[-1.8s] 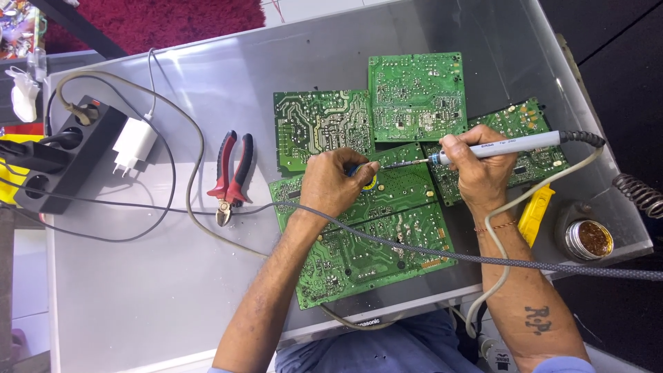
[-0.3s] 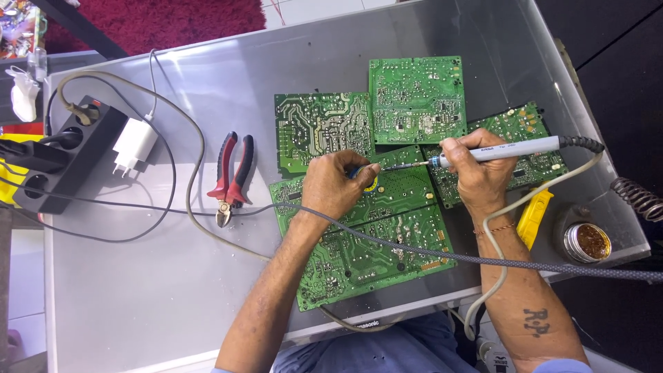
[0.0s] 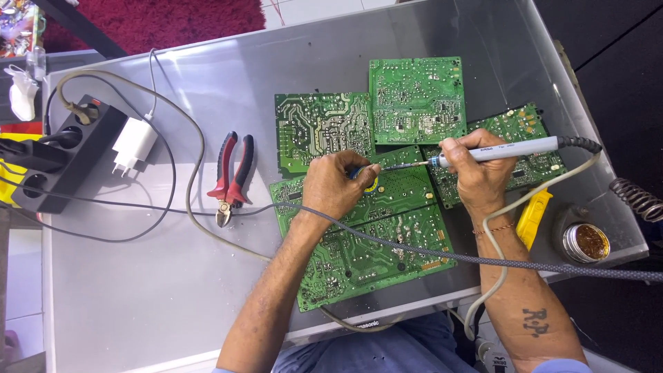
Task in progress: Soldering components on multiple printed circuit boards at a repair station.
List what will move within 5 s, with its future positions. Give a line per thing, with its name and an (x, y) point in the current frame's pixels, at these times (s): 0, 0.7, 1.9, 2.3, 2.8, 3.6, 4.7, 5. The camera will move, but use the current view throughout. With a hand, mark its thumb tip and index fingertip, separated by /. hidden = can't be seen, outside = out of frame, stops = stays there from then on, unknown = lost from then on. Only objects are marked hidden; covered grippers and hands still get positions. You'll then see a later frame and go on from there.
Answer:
grey soldering iron: (486, 153) (483, 155) (481, 154) (481, 154) (481, 154) (485, 154) (506, 149) (508, 149)
blue and yellow solder wire spool: (366, 180) (363, 182) (364, 182) (364, 180) (343, 183) (349, 183) (349, 212) (343, 266)
left hand: (376, 170)/(371, 169) (376, 174)/(370, 173) (377, 172)/(369, 172) (376, 172)/(370, 171) (359, 168)/(350, 167) (364, 168)/(354, 166) (355, 207)/(356, 201) (350, 266)/(352, 255)
right hand: (444, 139)/(450, 150) (442, 138)/(446, 150) (440, 139)/(445, 151) (441, 138)/(446, 150) (441, 138)/(447, 151) (442, 137)/(447, 149) (474, 131)/(478, 148) (475, 132)/(482, 151)

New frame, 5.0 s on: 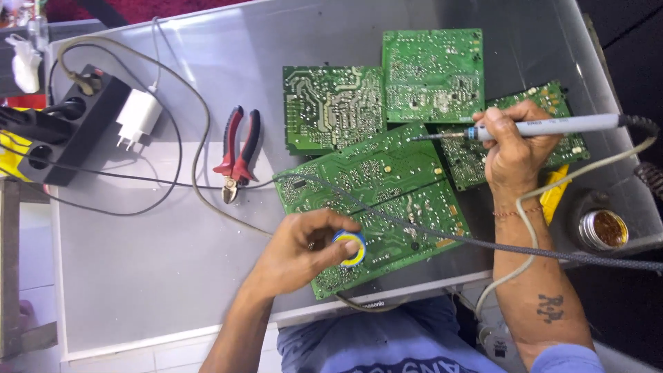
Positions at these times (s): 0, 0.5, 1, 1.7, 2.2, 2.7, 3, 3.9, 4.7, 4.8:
grey soldering iron: (525, 128) (515, 135) (499, 137) (468, 194) (448, 201) (469, 193) (456, 193) (466, 192) (474, 214) (473, 213)
blue and yellow solder wire spool: (349, 248) (251, 269) (236, 265) (293, 260) (321, 247) (328, 269) (314, 288) (342, 286) (391, 253) (386, 253)
left hand: (356, 247)/(358, 236) (254, 268)/(250, 249) (241, 265)/(241, 253) (296, 258)/(301, 249) (327, 243)/(328, 231) (333, 270)/(323, 234) (323, 286)/(322, 267) (350, 285)/(346, 268) (398, 251)/(390, 234) (395, 252)/(388, 233)
right hand: (491, 111)/(496, 131) (483, 118)/(488, 134) (488, 118)/(497, 132) (441, 186)/(449, 188) (414, 190)/(421, 198) (440, 184)/(448, 189) (465, 195)/(452, 176) (469, 198)/(457, 170) (423, 235)/(455, 195) (420, 234)/(451, 196)

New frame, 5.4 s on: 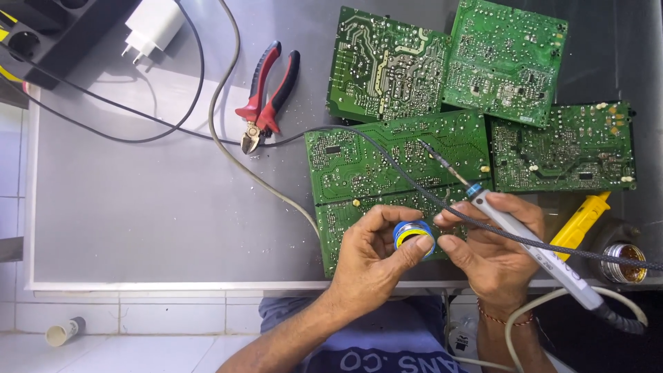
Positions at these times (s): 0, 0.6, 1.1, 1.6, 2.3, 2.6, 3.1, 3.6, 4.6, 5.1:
grey soldering iron: (511, 225) (506, 227) (522, 228) (525, 229) (566, 231) (568, 257) (524, 257) (510, 254) (503, 252) (503, 252)
blue and yellow solder wire spool: (413, 238) (410, 238) (402, 241) (362, 249) (327, 235) (307, 253) (310, 261) (315, 257) (319, 255) (321, 255)
left hand: (426, 243)/(420, 220) (423, 242)/(418, 217) (411, 240)/(413, 216) (396, 241)/(389, 244) (360, 226)/(356, 236) (335, 237)/(330, 250) (333, 242)/(329, 257) (337, 245)/(336, 255) (340, 245)/(340, 249) (342, 245)/(343, 246)
right hand: (441, 243)/(493, 202) (441, 234)/(490, 202) (453, 225)/(510, 198) (453, 227)/(513, 201) (576, 252)/(565, 207) (565, 252)/(558, 238) (498, 235)/(502, 237) (484, 240)/(482, 237) (478, 238)/(473, 236) (477, 238)/(473, 237)

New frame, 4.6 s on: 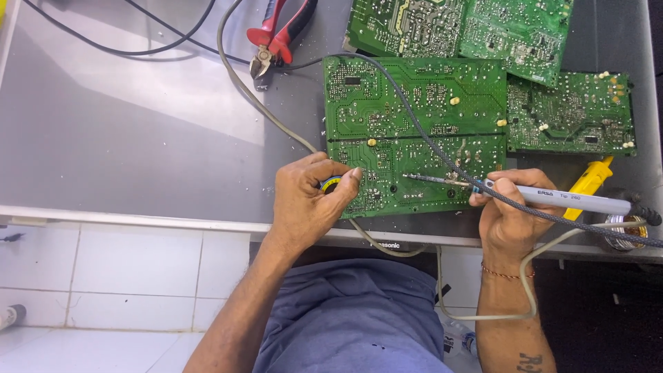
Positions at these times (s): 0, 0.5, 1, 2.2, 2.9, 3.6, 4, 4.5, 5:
grey soldering iron: (526, 194) (526, 194) (526, 194) (526, 195) (526, 194) (526, 195) (526, 196) (531, 196) (540, 200)
blue and yellow solder wire spool: (333, 185) (334, 186) (334, 187) (335, 188) (335, 188) (336, 189) (337, 191) (335, 190) (360, 197)
left hand: (359, 171)/(356, 181) (360, 172)/(358, 180) (359, 173)/(357, 181) (362, 174)/(358, 184) (362, 174)/(358, 182) (363, 175)/(360, 183) (363, 177)/(360, 182) (363, 175)/(360, 182) (386, 176)/(383, 186)
right hand: (499, 181)/(493, 181) (497, 182)/(493, 181) (498, 181)/(494, 182) (498, 183)/(495, 185) (498, 182)/(495, 184) (497, 182)/(494, 183) (497, 182)/(495, 183) (504, 184)/(503, 185) (512, 186)/(512, 186)

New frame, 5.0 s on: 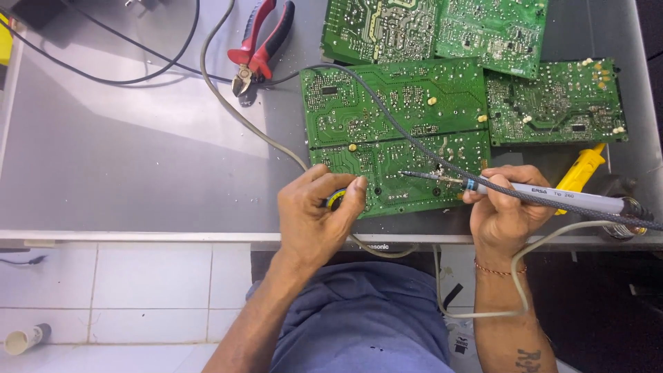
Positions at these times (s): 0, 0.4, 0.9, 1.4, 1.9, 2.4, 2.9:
right hand: (493, 179)/(494, 179) (487, 179)/(488, 180) (484, 178)/(484, 180) stops

